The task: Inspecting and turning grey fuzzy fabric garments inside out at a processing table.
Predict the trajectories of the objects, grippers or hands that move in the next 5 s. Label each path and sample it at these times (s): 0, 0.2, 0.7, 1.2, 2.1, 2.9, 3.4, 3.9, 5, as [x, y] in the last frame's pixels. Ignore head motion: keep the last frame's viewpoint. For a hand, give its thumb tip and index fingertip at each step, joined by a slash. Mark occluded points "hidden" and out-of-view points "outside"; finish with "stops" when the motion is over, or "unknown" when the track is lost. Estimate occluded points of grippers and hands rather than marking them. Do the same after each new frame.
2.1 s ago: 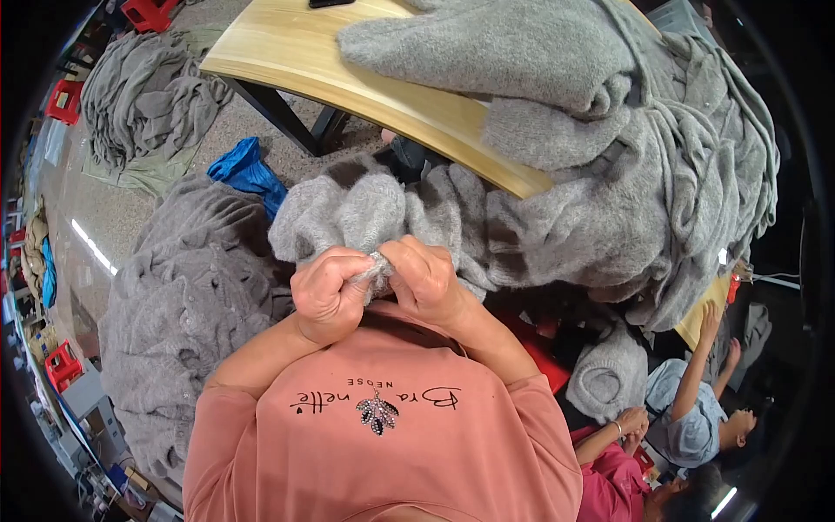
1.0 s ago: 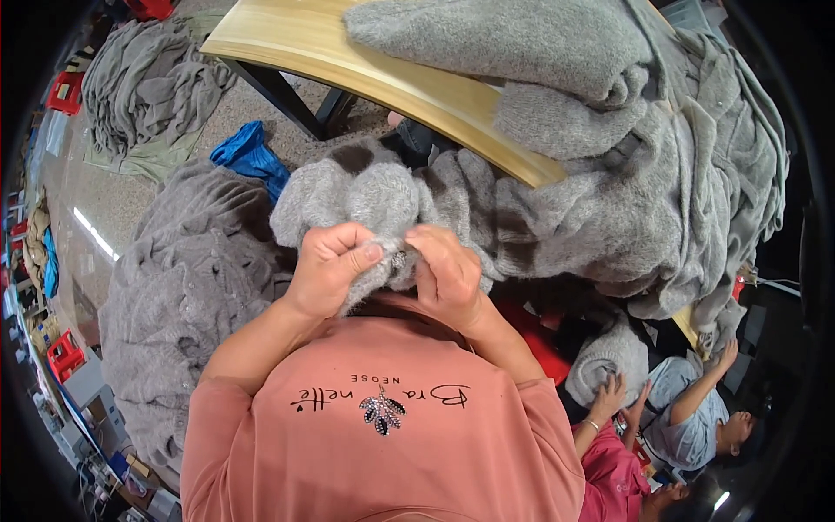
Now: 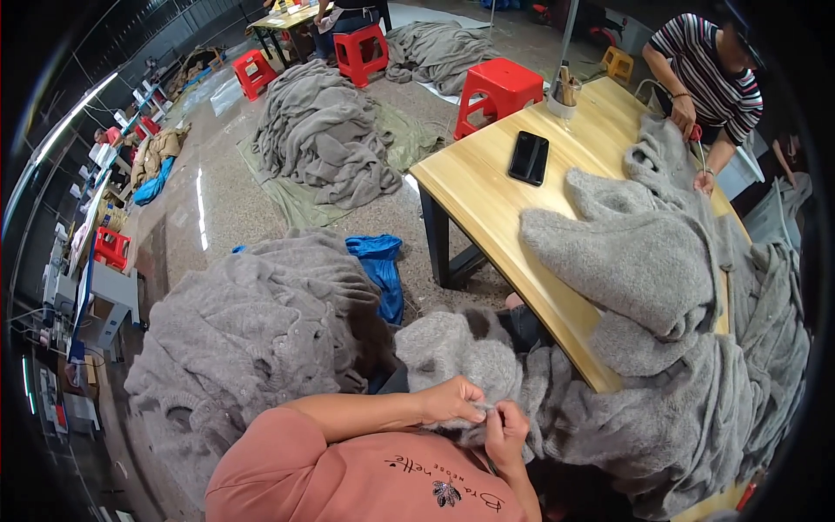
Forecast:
grey fuzzy knit cardigan: [467, 361] [467, 367] [475, 361] [492, 368] [484, 365] [495, 363] [489, 366] [495, 376] [497, 365]
left hand: [481, 418]/[479, 418] [488, 403]/[490, 405] [470, 366]/[477, 361] [493, 404]/[491, 408] [477, 404]/[486, 403] [478, 387]/[495, 384] [473, 392]/[482, 387] [487, 382]/[488, 383] [498, 402]/[499, 403]
right hand: [491, 411]/[494, 411] [486, 431]/[502, 424] [503, 424]/[504, 412] [492, 420]/[497, 414] [490, 413]/[494, 406] [501, 411]/[503, 406] [505, 410]/[514, 397] [525, 410]/[542, 399] [500, 416]/[505, 411]

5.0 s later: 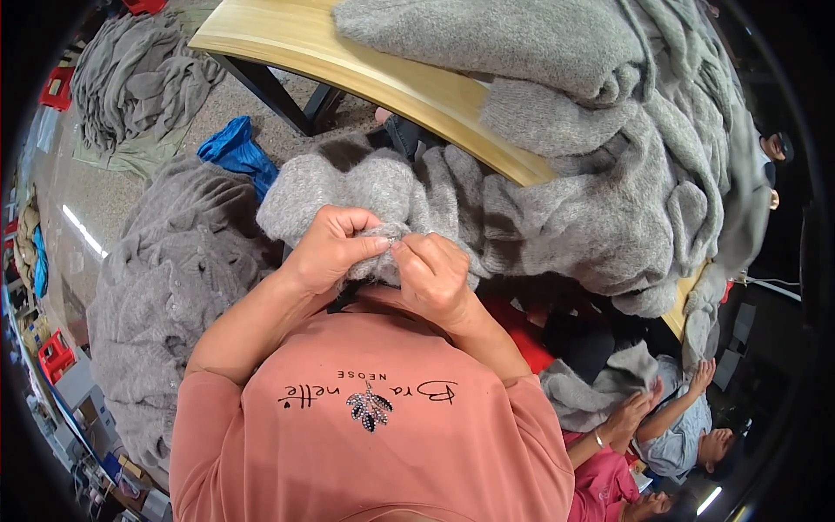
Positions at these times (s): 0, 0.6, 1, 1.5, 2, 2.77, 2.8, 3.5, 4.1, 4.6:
grey fuzzy knit cardigan: [363, 196] [360, 193] [359, 194] [358, 194] [357, 204] [319, 204] [318, 203] [330, 202] [345, 200] [346, 201]
left hand: [387, 242]/[389, 242] [378, 237]/[380, 233] [374, 236]/[376, 232] [372, 242]/[374, 238] [373, 265]/[370, 260] [376, 234]/[376, 226] [380, 237]/[378, 231] [356, 206]/[354, 198] [383, 254]/[387, 242] [385, 265]/[381, 256]
right hand: [400, 258]/[400, 250] [395, 243]/[395, 236] [392, 242]/[387, 236] [392, 250]/[387, 236] [403, 272]/[395, 258] [401, 230]/[387, 217] [400, 230]/[382, 217] [419, 257]/[403, 246] [397, 256]/[393, 252] [401, 260]/[397, 256]

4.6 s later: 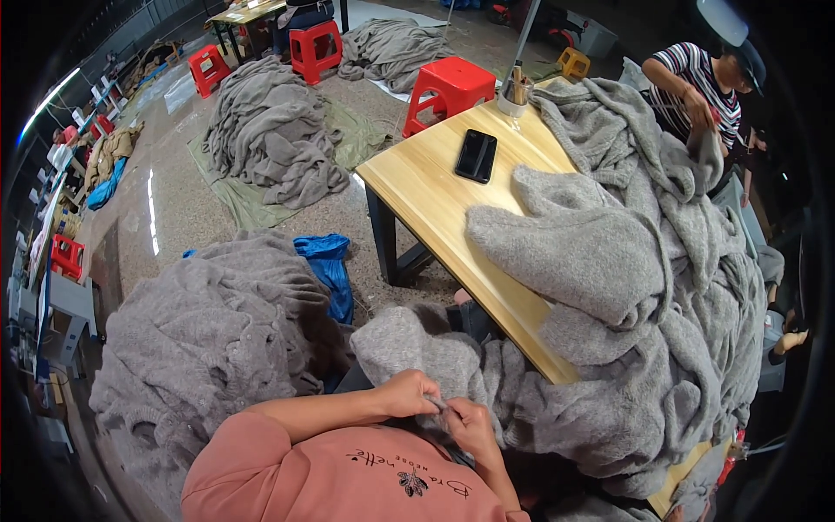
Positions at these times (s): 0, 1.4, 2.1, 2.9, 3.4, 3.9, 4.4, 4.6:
grey fuzzy knit cardigan: [425, 355] [440, 365] [441, 363] [435, 360] [430, 361] stops
left hand: [436, 410]/[434, 403] [422, 373]/[423, 375] [410, 352]/[416, 354] [396, 332]/[408, 331] [385, 319]/[401, 319] [393, 325]/[401, 325] [403, 323]/[407, 327] [406, 321]/[406, 326]
right hand: [448, 411]/[447, 407] [429, 409]/[440, 398] [454, 393]/[462, 379] [436, 394]/[449, 377] [445, 407]/[451, 395] [445, 408]/[459, 391] [477, 411]/[474, 397] [465, 416]/[463, 405]

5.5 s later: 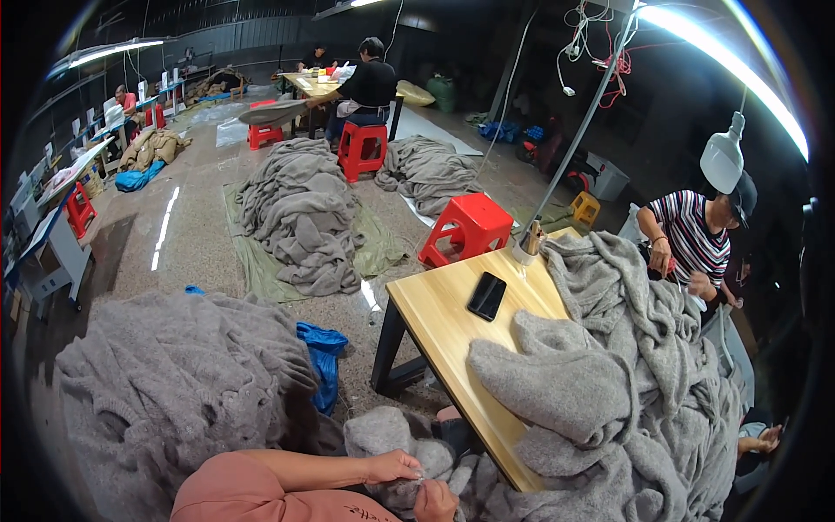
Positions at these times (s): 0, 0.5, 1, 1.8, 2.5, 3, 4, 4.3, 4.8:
grey fuzzy knit cardigan: [398, 444] [397, 439] [398, 440] [399, 437] [398, 439] [399, 444] [423, 457] stops
left hand: [420, 477]/[424, 480] [420, 478]/[423, 476] [416, 485]/[420, 482] [411, 473]/[417, 471] [415, 482]/[420, 478] [404, 487]/[404, 486] [393, 470]/[396, 472] stops
right hand: [423, 489]/[425, 481] [425, 481]/[425, 478] [423, 482]/[419, 482] [417, 481]/[416, 478] [419, 483]/[413, 483] [410, 490]/[411, 480] [406, 482]/[411, 476] [402, 491]/[405, 485] [396, 493]/[402, 490]

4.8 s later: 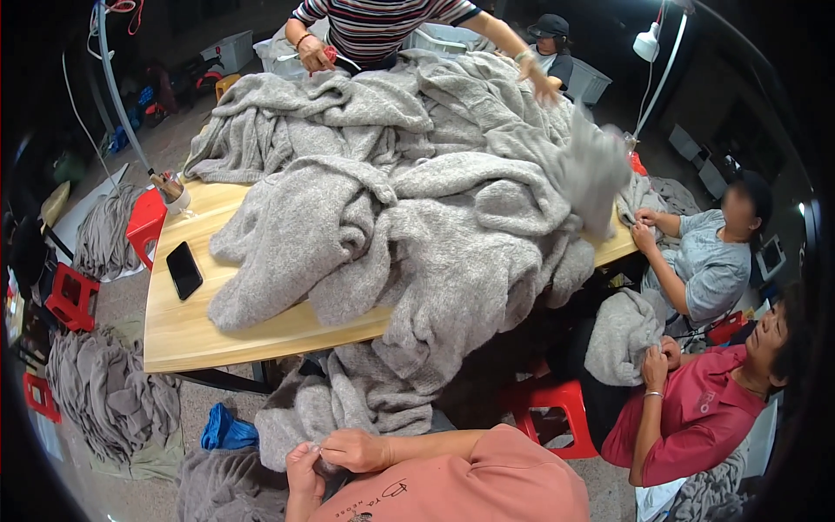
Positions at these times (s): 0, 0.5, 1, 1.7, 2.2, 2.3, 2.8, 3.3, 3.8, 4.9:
grey fuzzy knit cardigan: [311, 418] [294, 433] [288, 432] [293, 428] [290, 431] [287, 432] [279, 433] [279, 435] [280, 440] [314, 419]
left hand: [319, 449]/[320, 448] [338, 441]/[337, 438] [335, 438]/[334, 436] [340, 438]/[338, 434] [330, 433]/[330, 431] [326, 430]/[326, 429] [314, 414]/[313, 414] [318, 421]/[318, 421] [321, 426]/[318, 425] [308, 439]/[301, 439]
right hand: [334, 463]/[331, 457] [342, 439]/[334, 441] [337, 436]/[334, 439] [349, 432]/[344, 432] [340, 429]/[340, 431] [335, 424]/[336, 425] [328, 404]/[333, 406] [335, 415]/[334, 414] [328, 421]/[325, 418] [359, 436]/[352, 433]

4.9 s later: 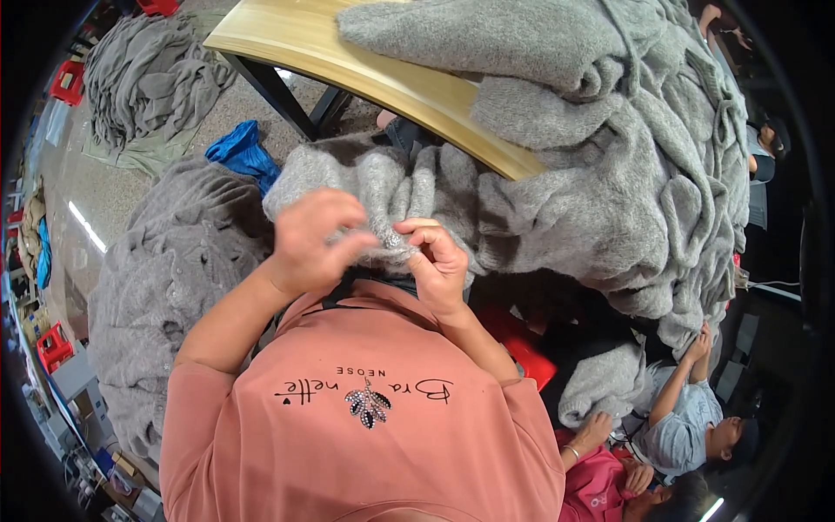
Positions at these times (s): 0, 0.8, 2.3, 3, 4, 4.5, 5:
grey fuzzy knit cardigan: [376, 198] [357, 204] [371, 211] [371, 211] [362, 202] [218, 316] [107, 446]
left hand: [362, 219]/[354, 212] [370, 267]/[372, 261] [409, 300]/[422, 287] [356, 231]/[349, 223] [382, 223]/[386, 218] unknown
right hand: [405, 254]/[405, 246] [399, 264]/[393, 256] [423, 220]/[411, 204] [455, 235]/[465, 215] [423, 271]/[422, 256] [412, 213]/[413, 209] [418, 234]/[419, 227]

